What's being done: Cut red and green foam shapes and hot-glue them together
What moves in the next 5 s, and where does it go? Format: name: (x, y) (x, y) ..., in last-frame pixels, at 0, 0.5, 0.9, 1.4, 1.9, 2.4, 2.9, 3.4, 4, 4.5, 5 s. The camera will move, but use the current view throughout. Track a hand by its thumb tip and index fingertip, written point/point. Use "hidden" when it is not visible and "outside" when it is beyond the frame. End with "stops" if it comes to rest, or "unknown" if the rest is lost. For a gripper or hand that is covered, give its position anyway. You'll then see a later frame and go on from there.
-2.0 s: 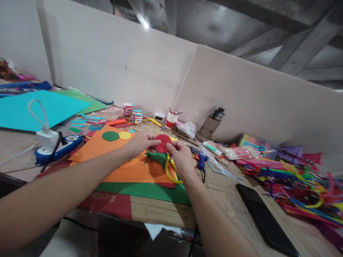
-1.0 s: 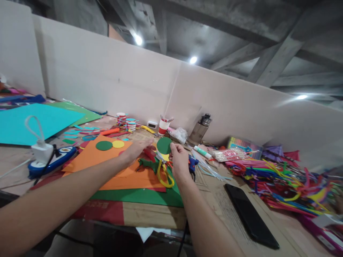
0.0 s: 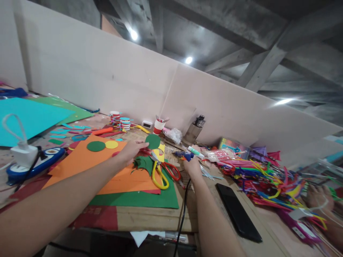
blue hot glue gun: (187, 156) (186, 143) (177, 147) (170, 150) (169, 149) (171, 149) (173, 149) (169, 150) (170, 151) (176, 149) (174, 150)
left hand: (151, 144)/(149, 147) (148, 141)/(146, 144) (148, 143)/(147, 145) (150, 146)/(151, 147) (152, 149)/(153, 149) (152, 148)/(154, 146) (150, 146)/(152, 144) (150, 146)/(152, 146) (148, 143)/(150, 141) (150, 146)/(153, 145) (153, 150)/(156, 149)
right hand: (185, 161)/(187, 158) (179, 151)/(183, 149) (169, 154)/(173, 148) (166, 155)/(165, 151) (166, 155)/(166, 147) (168, 154)/(168, 147) (169, 154)/(171, 146) (165, 156)/(165, 151) (167, 156)/(167, 149) (172, 154)/(172, 147) (169, 154)/(170, 147)

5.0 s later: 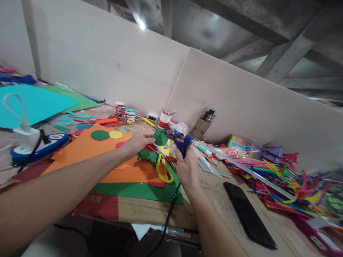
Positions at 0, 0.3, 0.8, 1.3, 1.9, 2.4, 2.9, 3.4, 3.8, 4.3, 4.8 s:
green foam circle: (160, 137) (159, 136) (160, 135) (158, 131) (156, 128) (159, 132) (159, 134) (156, 130) (158, 133) (158, 132) (158, 130)
left hand: (158, 141)/(162, 140) (157, 142)/(162, 140) (156, 140)/(162, 137) (155, 138)/(160, 135) (152, 134)/(156, 131) (156, 138)/(161, 136) (156, 140)/(161, 136) (153, 135)/(152, 133) (155, 138)/(153, 136) (155, 137)/(151, 136) (154, 134)/(151, 133)

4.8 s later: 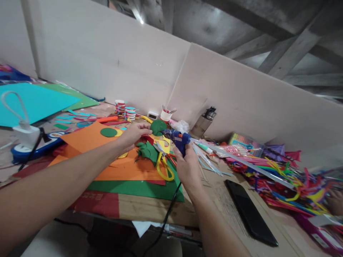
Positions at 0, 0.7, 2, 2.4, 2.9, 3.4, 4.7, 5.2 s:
blue hot glue gun: (180, 140) (184, 139) (183, 139) (182, 139) (180, 140) (180, 140) (193, 148) (197, 153)
left hand: (155, 132)/(151, 131) (155, 132)/(152, 130) (157, 138)/(154, 137) (157, 138)/(154, 138) (156, 136)/(153, 135) (155, 133)/(153, 132) (153, 133)/(151, 131) (157, 137)/(157, 135)
right hand: (175, 145)/(176, 139) (179, 144)/(179, 139) (177, 144)/(177, 138) (176, 144)/(177, 139) (174, 146)/(174, 139) (174, 147)/(174, 139) (190, 149)/(192, 153) (169, 135)/(165, 140)

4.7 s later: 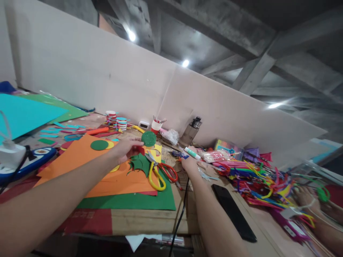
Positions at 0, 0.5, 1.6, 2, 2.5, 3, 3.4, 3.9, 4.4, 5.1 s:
red foam circle: (140, 149) (142, 151) (152, 148) (151, 148) (152, 151) (154, 151) (154, 153) (154, 152) (155, 154) (161, 153)
green foam circle: (149, 138) (153, 143) (158, 145) (156, 143) (156, 144) hidden hidden hidden hidden hidden
left hand: (145, 144)/(143, 143) (149, 149)/(148, 146) (153, 148)/(149, 147) (153, 149)/(148, 148) (154, 150)/(147, 149) (155, 149)/(150, 148) (155, 150)/(150, 152) (158, 154)/(155, 154) (160, 158)/(157, 159) (151, 145)/(153, 159)
right hand: (180, 156)/(182, 160) (159, 146)/(156, 150) (160, 151)/(158, 155) (158, 151)/(156, 155) (153, 151)/(152, 154) unknown

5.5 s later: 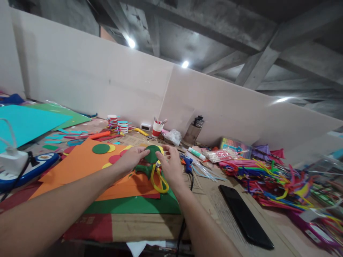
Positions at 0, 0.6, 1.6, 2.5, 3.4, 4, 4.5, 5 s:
green foam circle: (153, 153) (151, 154) (150, 156) (152, 157) (157, 158) (126, 129) (104, 145) (99, 143)
left hand: (154, 150)/(154, 156) (157, 156)/(156, 159) (159, 157)/(156, 159) (159, 161)/(156, 159) (160, 160)/(158, 162) (133, 131)/(133, 132) (109, 141)/(107, 138) (125, 153)/(128, 146)
right hand: (157, 153)/(159, 148) (158, 153)/(156, 151) (158, 156)/(156, 158) (157, 154)/(156, 157) (160, 151)/(159, 155) (161, 149)/(157, 154) (139, 162)/(139, 161) unknown

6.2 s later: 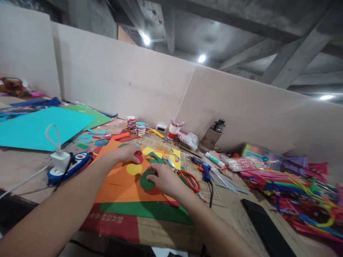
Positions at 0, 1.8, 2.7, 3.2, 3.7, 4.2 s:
scissors with yellow and red handles: (182, 180) (182, 180) (178, 183) (181, 179) (215, 196) (221, 199)
red foam circle: (137, 159) (159, 155) (144, 155) (139, 158) stops
green foam circle: (148, 180) (161, 166) (150, 149) (145, 153) (144, 153) (144, 149)
left hand: (138, 161)/(141, 155) (157, 153)/(156, 153) (152, 148)/(149, 149) (146, 152)/(145, 150) (146, 152)/(145, 150) (146, 148)/(145, 146)
right hand: (148, 177)/(144, 174) (161, 162)/(161, 159) (174, 166)/(176, 162) (182, 180)/(184, 169) (214, 195)/(214, 186) (224, 199)/(228, 199)

